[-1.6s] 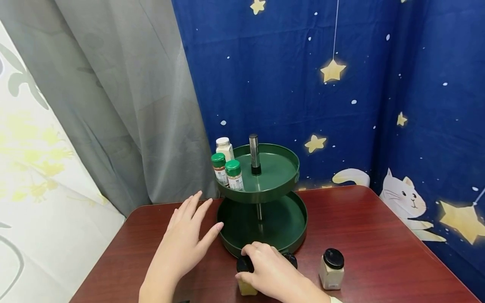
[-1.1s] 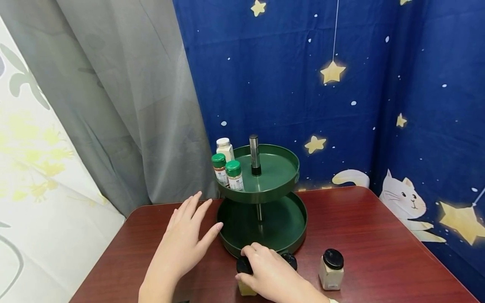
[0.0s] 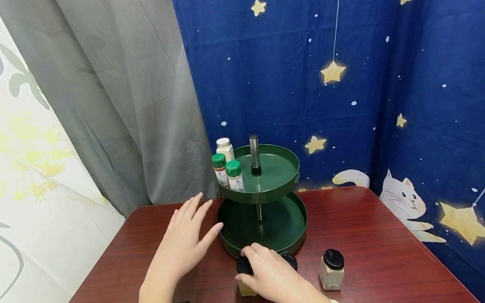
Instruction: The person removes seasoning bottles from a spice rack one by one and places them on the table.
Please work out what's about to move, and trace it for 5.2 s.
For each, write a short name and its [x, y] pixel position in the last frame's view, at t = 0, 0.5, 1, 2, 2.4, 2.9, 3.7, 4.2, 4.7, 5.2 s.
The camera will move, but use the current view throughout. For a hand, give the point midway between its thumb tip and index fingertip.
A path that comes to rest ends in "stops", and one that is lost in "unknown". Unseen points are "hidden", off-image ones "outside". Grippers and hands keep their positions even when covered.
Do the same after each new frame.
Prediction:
right hand: [234, 271] [234, 271] [235, 267] [243, 229] [246, 198] [249, 198] [270, 191] [286, 175] [286, 161] [270, 159]

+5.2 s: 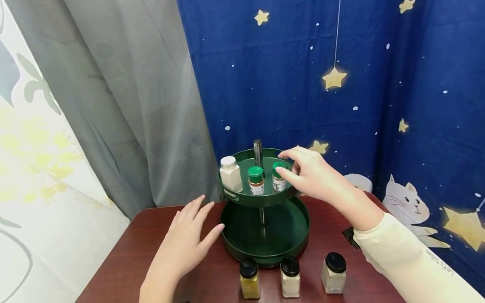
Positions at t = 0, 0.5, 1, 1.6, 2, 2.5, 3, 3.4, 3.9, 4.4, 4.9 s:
green-capped bottle of pale seasoning: [279, 178] [280, 177] [280, 178] [280, 177] [279, 177] [278, 176] [283, 166] [254, 212] [225, 251] [218, 271] [215, 277]
right hand: [274, 164] [272, 169] [272, 169] [272, 169] [272, 169] [272, 167] [277, 154] [247, 199] [216, 242] [208, 264] [205, 272]

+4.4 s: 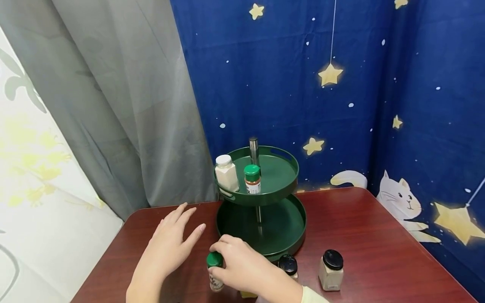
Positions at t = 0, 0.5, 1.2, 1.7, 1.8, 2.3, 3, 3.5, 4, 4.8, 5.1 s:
green-capped bottle of pale seasoning: [215, 272] [212, 278] [209, 285] stops
right hand: [205, 265] [202, 273] [201, 284] [200, 284] [200, 284] [200, 284] [205, 269] [226, 238] [247, 215] [250, 211] [255, 200]

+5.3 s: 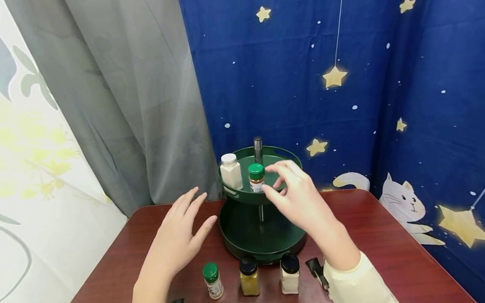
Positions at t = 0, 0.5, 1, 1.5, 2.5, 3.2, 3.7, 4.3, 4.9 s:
green-capped bottle of red seasoning: [257, 178] [255, 177] [255, 177] [256, 173] [222, 185] [186, 238] [180, 263] [180, 276] [180, 280]
left hand: [206, 206] [202, 203] [204, 204] [200, 204] [186, 205] [166, 208] [166, 209] stops
right hand: [259, 180] [247, 166] [246, 169] [247, 161] [212, 173] [177, 233] [172, 260] [173, 275] [172, 278]

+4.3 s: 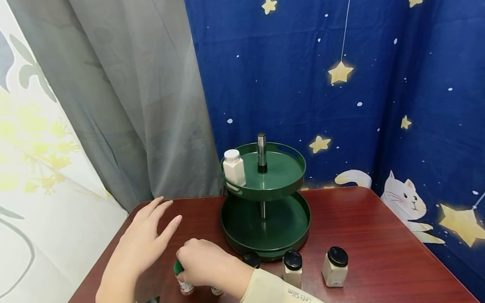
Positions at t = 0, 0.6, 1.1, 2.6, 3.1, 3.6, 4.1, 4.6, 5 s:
right hand: [177, 277] [175, 280] [175, 280] [205, 191] [222, 159] [222, 151] [220, 156] [222, 160] [224, 161]

